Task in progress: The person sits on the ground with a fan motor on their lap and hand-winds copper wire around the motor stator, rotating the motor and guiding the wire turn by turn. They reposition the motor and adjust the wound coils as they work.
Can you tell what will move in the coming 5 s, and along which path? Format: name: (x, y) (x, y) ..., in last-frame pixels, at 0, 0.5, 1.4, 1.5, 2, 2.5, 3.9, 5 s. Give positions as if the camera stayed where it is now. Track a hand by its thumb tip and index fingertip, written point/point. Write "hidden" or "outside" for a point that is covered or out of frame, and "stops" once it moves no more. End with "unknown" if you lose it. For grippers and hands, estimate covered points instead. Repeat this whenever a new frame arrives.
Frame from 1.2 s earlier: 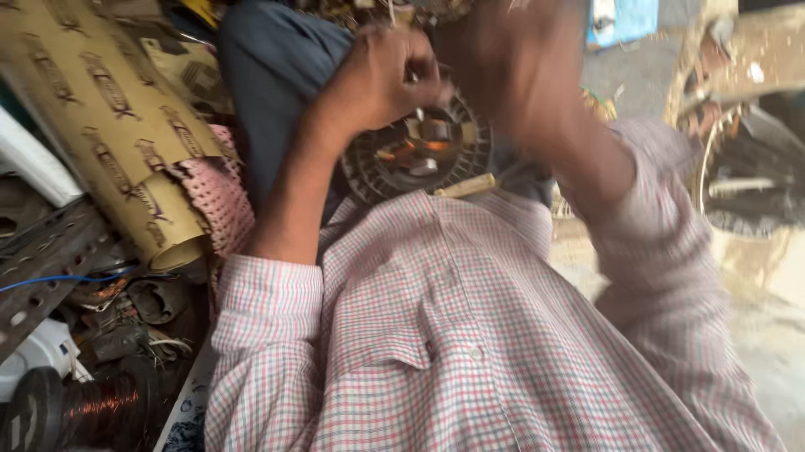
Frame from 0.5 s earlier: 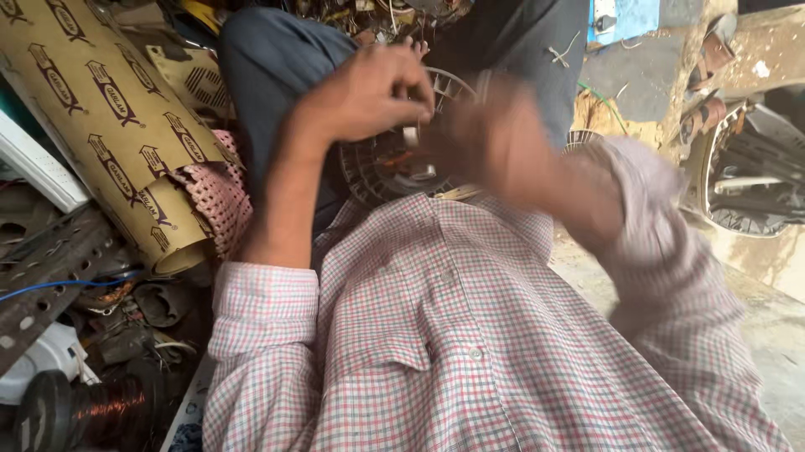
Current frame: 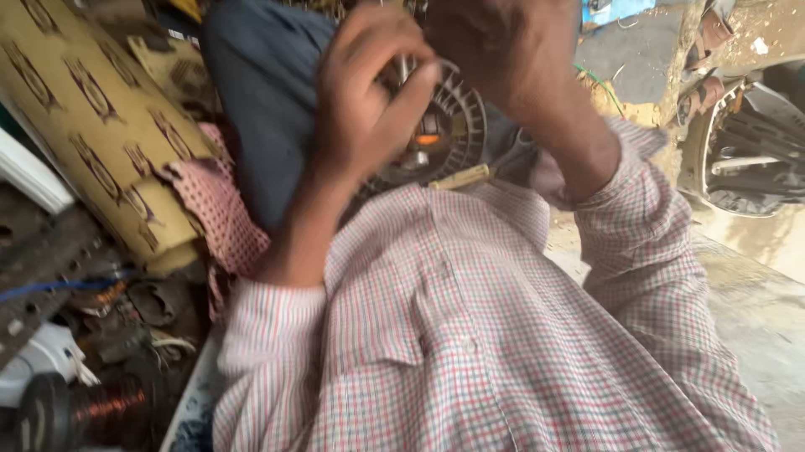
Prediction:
motor stator with steel shaft and copper coils: (425, 128) (419, 133) (410, 136) (414, 134) (414, 137) (417, 138) (421, 129) (408, 127)
thin copper wire strand: hidden (486, 131) (422, 110) (453, 79) (474, 84) (464, 87) (441, 83) (419, 76)
left hand: (435, 83)/(416, 83) (427, 163)/(424, 155) (408, 78)/(410, 69) (423, 73)/(426, 67) (418, 111)/(417, 109) (413, 120)/(414, 116) (421, 163)/(414, 157) (400, 154)/(392, 116)
right hand: (448, 62)/(447, 53) (496, 146)/(500, 133) (436, 126)/(437, 117) (471, 91)/(471, 92) (523, 55)/(527, 54) (497, 69)/(511, 67) (441, 79)/(447, 72) (416, 87)/(423, 74)

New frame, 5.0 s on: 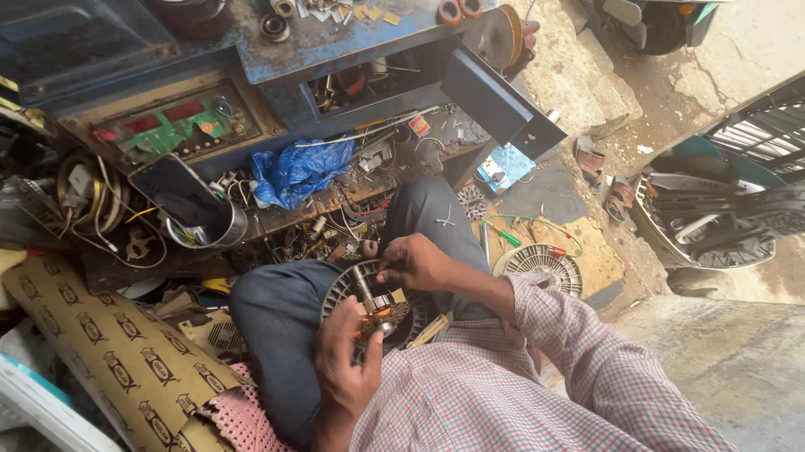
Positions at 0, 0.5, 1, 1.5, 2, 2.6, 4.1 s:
thin copper wire strand: (381, 272) (380, 255) (396, 272) (370, 255) (380, 260) (383, 262) (393, 267)
left hand: (381, 330)/(362, 305) (387, 314)/(358, 269) (381, 313)/(352, 276) (387, 317)/(361, 281) (383, 321)/(353, 289) (375, 322)/(366, 313) (385, 309)/(380, 306)
right hand: (381, 280)/(383, 270) (379, 280)/(383, 272) (405, 233)/(405, 237) (400, 323)/(382, 291) (403, 327)/(394, 299) (407, 320)/(401, 297) (394, 272)/(397, 265)

